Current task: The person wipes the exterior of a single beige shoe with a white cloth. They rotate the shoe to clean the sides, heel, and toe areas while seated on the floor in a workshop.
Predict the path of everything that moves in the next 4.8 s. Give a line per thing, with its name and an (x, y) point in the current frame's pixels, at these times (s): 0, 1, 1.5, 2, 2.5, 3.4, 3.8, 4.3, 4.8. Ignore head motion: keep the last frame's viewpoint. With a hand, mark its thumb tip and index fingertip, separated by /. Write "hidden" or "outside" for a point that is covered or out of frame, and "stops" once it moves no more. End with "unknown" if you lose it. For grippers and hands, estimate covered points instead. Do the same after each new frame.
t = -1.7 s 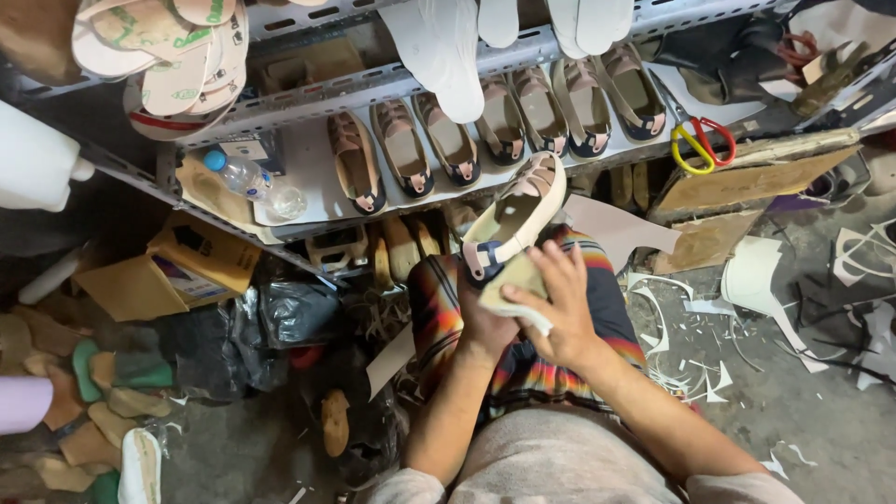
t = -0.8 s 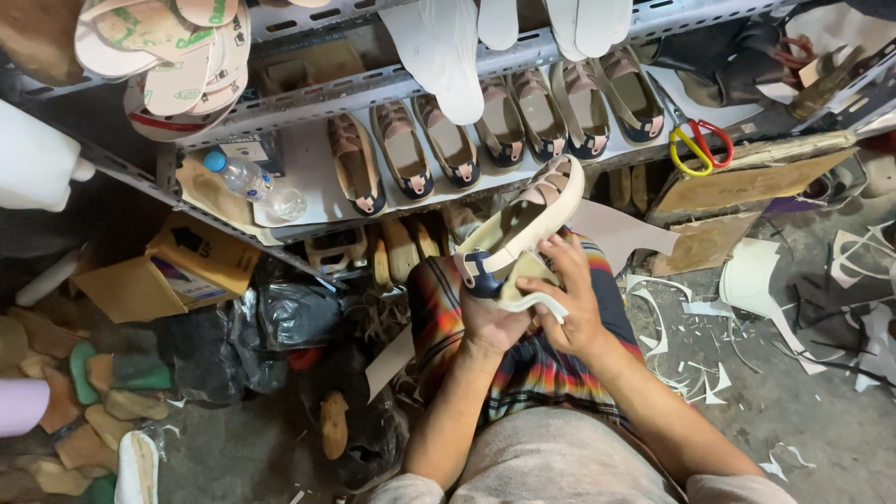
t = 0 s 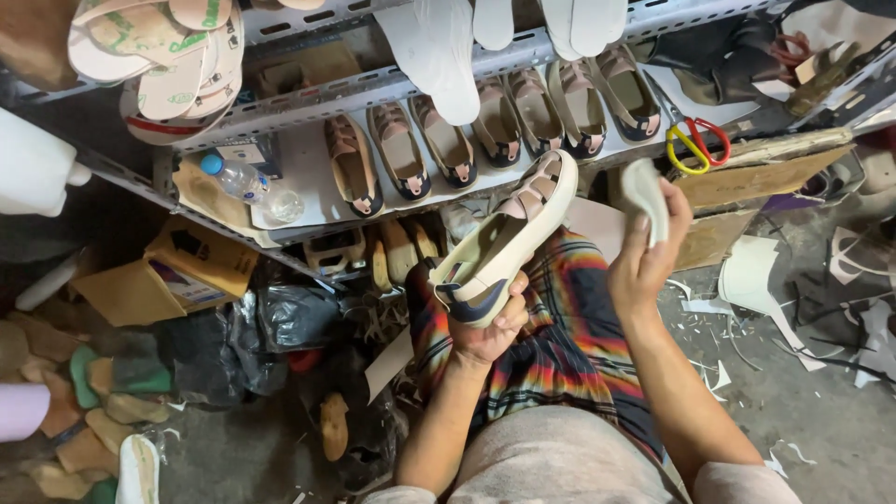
beige shoe with pink straps and navy heel: (507, 241) (510, 246) (520, 248) (544, 275) (538, 282) (542, 285) (546, 282) (534, 282) (537, 286)
folded white cloth: (645, 199) (535, 267) (561, 258) (611, 184) (546, 240) (572, 216) (598, 191) (549, 248) (576, 213)
left hand: (451, 273)/(503, 274) (444, 297)/(508, 283) (475, 284)/(499, 284) (516, 307)/(524, 261) (520, 306)/(533, 263) (522, 317)/(528, 265) (520, 324)/(525, 270) (503, 309)/(521, 265) (507, 316)/(526, 272)
right hand: (645, 220)/(663, 184) (531, 283)/(528, 242) (554, 281)/(561, 236) (621, 193)/(603, 189) (549, 263)/(533, 234) (577, 232)/(569, 207) (603, 208)/(591, 185) (544, 273)/(533, 235) (584, 235)/(576, 204)

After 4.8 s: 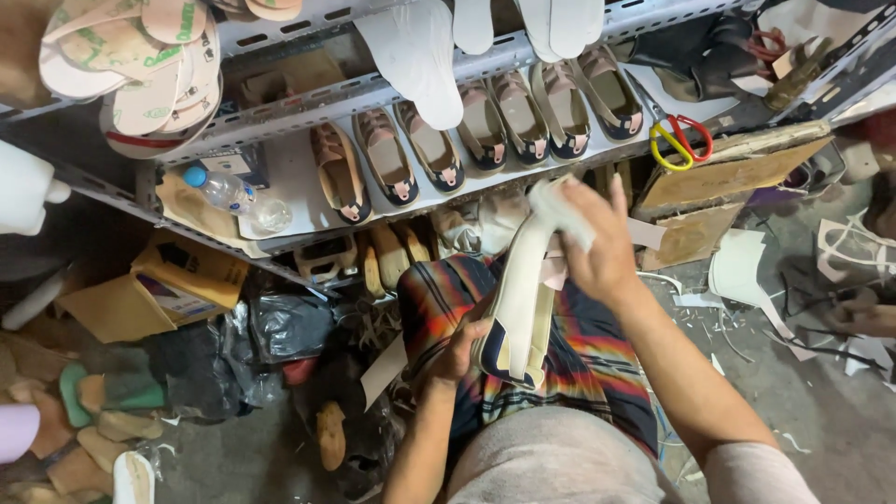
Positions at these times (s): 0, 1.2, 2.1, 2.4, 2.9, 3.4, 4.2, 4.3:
beige shoe with pink straps and navy heel: (524, 287) (503, 280) (496, 276) (504, 281) (504, 282) (493, 273) (502, 283) (503, 284)
folded white cloth: (560, 213) (552, 199) (571, 203) (564, 219) (542, 213) (565, 217) (536, 233) (544, 226)
left hand: (495, 318)/(513, 274) (474, 335)/(454, 292) (467, 317)/(445, 284) (460, 311)/(437, 292) (459, 304)/(462, 297) (455, 312)/(448, 283) (465, 303)/(453, 291) (465, 305)/(453, 293)
right hand: (568, 235)/(559, 204) (562, 227)/(538, 198) (589, 221)/(564, 188) (578, 246)/(566, 203) (552, 244)/(531, 212) (576, 242)/(562, 200) (548, 259)/(522, 229) (553, 251)/(528, 221)

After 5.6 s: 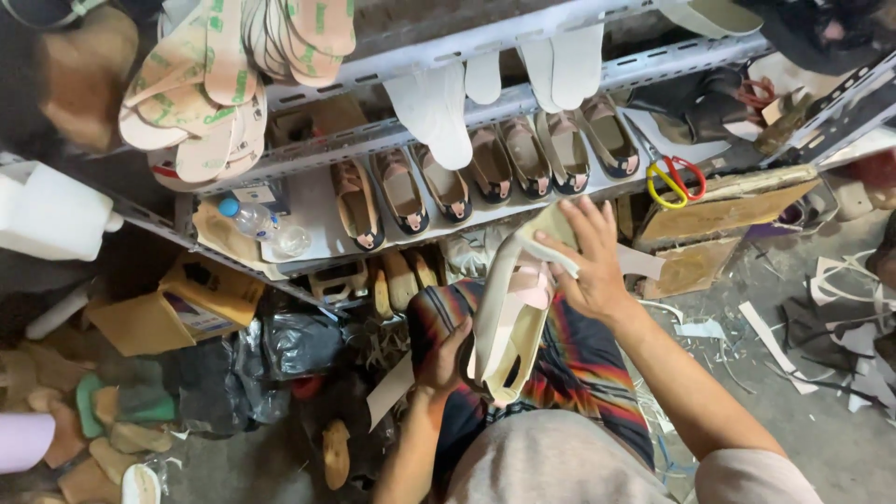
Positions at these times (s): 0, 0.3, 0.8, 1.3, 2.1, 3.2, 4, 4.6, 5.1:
beige shoe with pink straps and navy heel: (514, 308) (491, 296) (491, 289) (489, 290) (490, 282) (495, 276) (507, 280) stops
folded white cloth: (547, 237) (532, 226) (531, 210) (527, 214) (538, 209) (532, 232) (528, 233) (541, 239) (539, 225)
left hand: (464, 313)/(479, 318) (448, 300)/(469, 284) (448, 299)/(475, 287) (439, 296)/(464, 291) (445, 289)/(468, 288) (449, 283)/(466, 290) (465, 291)/(498, 287) (468, 297)/(491, 287) (466, 300)/(491, 289)
right hand: (551, 262)/(537, 232) (537, 249)/(515, 226) (537, 237)/(517, 213) (536, 241)/(514, 214) (545, 238)/(528, 205) (538, 263)/(522, 226) (533, 262)/(512, 234) (546, 261)/(537, 228) (543, 245)/(528, 220)

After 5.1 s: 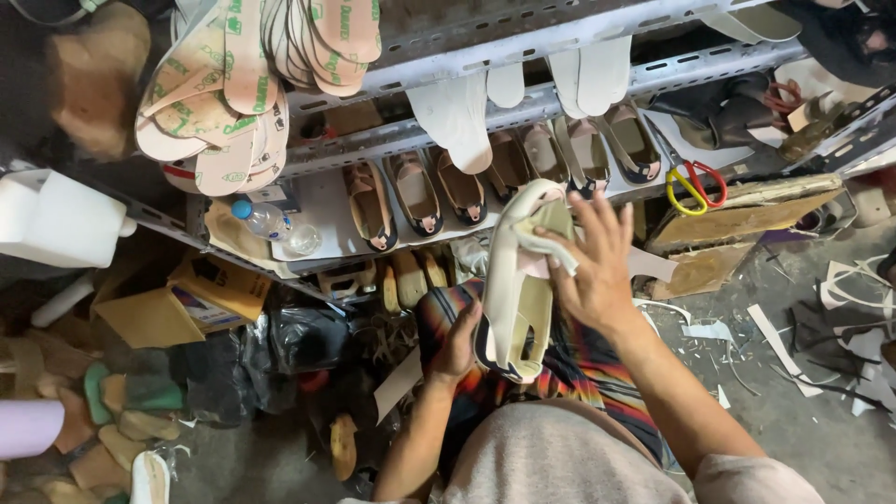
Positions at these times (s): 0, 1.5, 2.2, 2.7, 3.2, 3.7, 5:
beige shoe with pink straps and navy heel: (519, 283) (520, 301) (524, 303) (514, 297) (520, 300) (514, 296) (510, 290)
folded white cloth: (547, 235) (574, 216) (568, 227) (580, 224) (570, 221) (554, 232) (536, 246)
left hand: (473, 305)/(497, 294) (464, 308)/(494, 302) (458, 306)/(487, 302) (453, 306)/(482, 303) (452, 305)/(480, 303) (445, 301)/(472, 300) (459, 293)/(482, 291)
right hand: (551, 255)/(537, 230) (584, 241)/(567, 221) (578, 251)/(557, 228) (589, 248)/(570, 227) (579, 247)/(558, 220) (564, 259)/(546, 236) (545, 272)/(524, 249)

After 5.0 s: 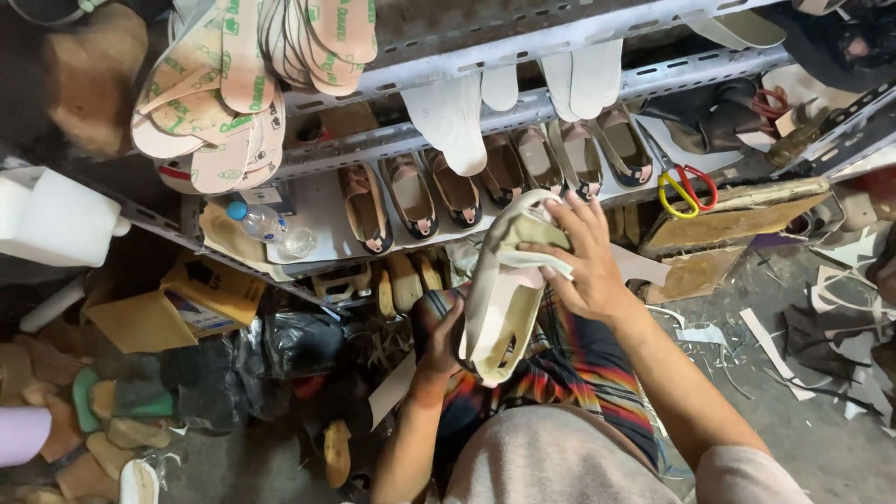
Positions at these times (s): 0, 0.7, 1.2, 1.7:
beige shoe with pink straps and navy heel: (507, 290) (495, 269) (494, 266) (493, 274)
folded white cloth: (533, 244) (566, 255) (560, 258) (541, 234)
right hand: (542, 270)/(521, 247) (575, 263)/(566, 251) (573, 268)/(555, 250) (547, 257)/(534, 223)

